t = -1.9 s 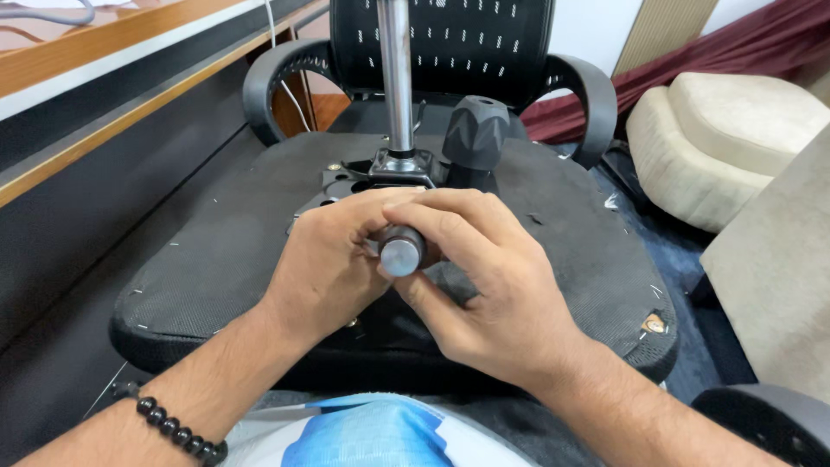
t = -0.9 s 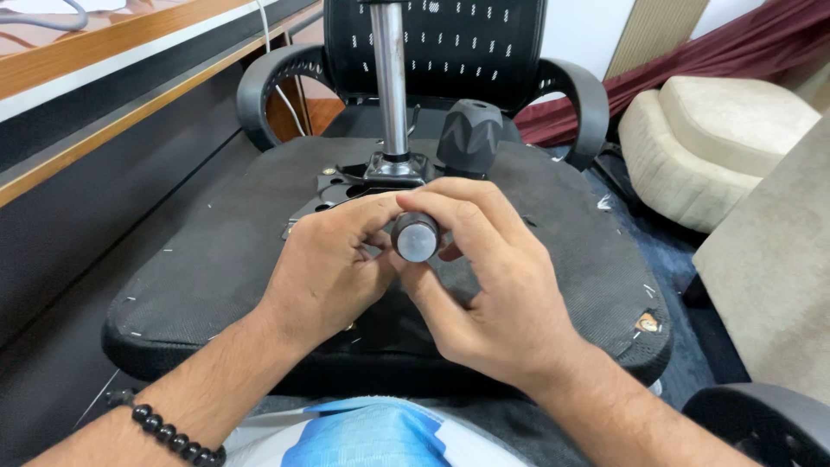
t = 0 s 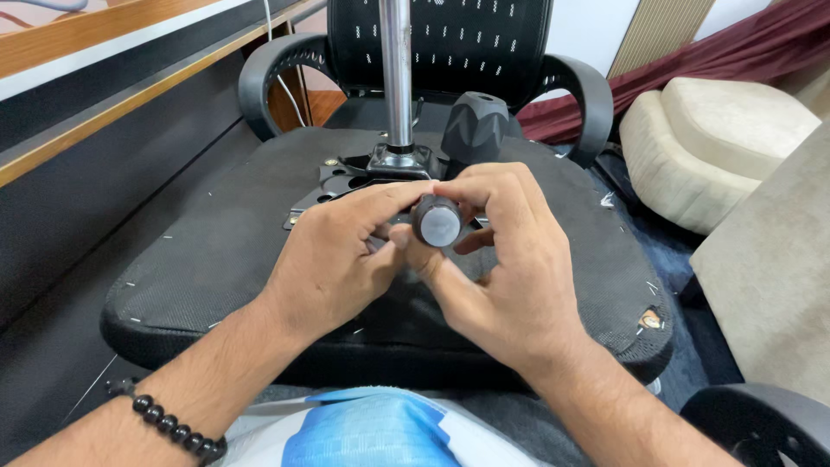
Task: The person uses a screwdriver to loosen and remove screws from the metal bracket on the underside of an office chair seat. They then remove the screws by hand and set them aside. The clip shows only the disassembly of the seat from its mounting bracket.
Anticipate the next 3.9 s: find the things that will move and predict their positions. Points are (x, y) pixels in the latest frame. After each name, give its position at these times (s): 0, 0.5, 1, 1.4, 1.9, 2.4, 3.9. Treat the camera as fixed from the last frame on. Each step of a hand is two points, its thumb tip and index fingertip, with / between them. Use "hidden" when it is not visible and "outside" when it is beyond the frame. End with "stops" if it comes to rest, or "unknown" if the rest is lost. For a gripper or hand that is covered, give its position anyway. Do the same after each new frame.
black screwdriver with silver end cap: (437, 222) (454, 226) (416, 178) (422, 225) (442, 220) (419, 202) (417, 230)
left hand: (423, 239)/(435, 186) (411, 240)/(435, 184) (417, 218)/(424, 189) (437, 243)/(443, 186) (424, 242)/(433, 179) (420, 228)/(424, 180) (431, 234)/(426, 188)
right hand: (402, 237)/(442, 188) (408, 231)/(463, 201) (419, 231)/(453, 138) (405, 237)/(435, 185) (408, 231)/(450, 198) (413, 232)/(422, 164) (408, 246)/(435, 184)

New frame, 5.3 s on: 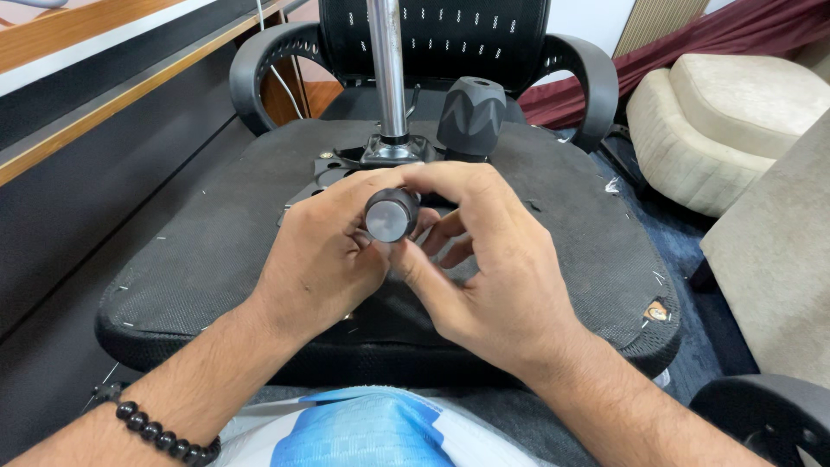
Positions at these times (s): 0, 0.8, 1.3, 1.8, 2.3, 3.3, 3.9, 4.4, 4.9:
black screwdriver with silver end cap: (390, 217) (411, 217) (402, 208) (416, 223) (419, 224) (412, 223) (416, 219) (419, 225) (427, 225)
left hand: (411, 231)/(419, 180) (416, 227)/(414, 176) (417, 218)/(414, 178) (428, 239)/(422, 182) (422, 236)/(419, 180) (427, 234)/(419, 190) (430, 231)/(425, 180) (428, 234)/(426, 183) (429, 238)/(430, 186)
right hand: (392, 247)/(412, 172) (397, 237)/(423, 171) (403, 244)/(410, 162) (396, 238)/(428, 184) (397, 241)/(423, 184) (411, 254)/(408, 177) (415, 247)/(422, 178) (410, 251)/(417, 182) (407, 244)/(429, 183)

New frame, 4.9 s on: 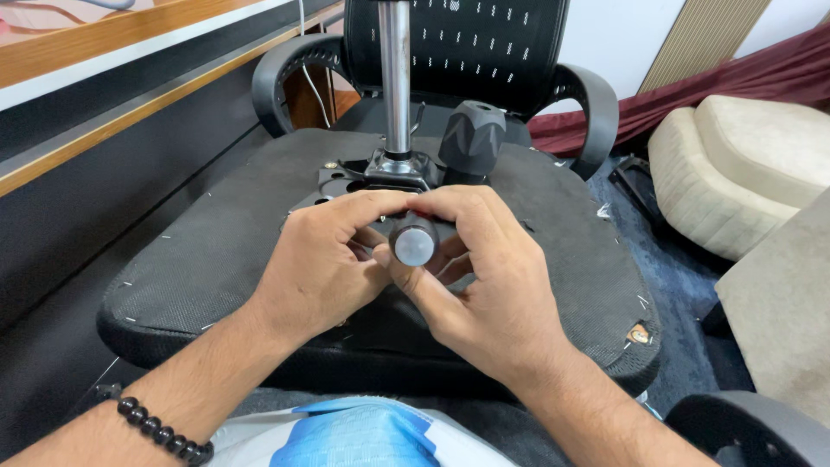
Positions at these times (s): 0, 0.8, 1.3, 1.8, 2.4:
black screwdriver with silver end cap: (414, 241) (405, 242) (394, 252) (406, 257) (406, 262)
left hand: (416, 253)/(420, 204) (423, 261)/(419, 214) (420, 259)/(430, 200) (421, 263)/(434, 211) (421, 269)/(434, 218)
right hand: (391, 257)/(417, 202) (401, 268)/(409, 205) (388, 273)/(398, 212) (379, 266)/(408, 215) (375, 267)/(412, 223)

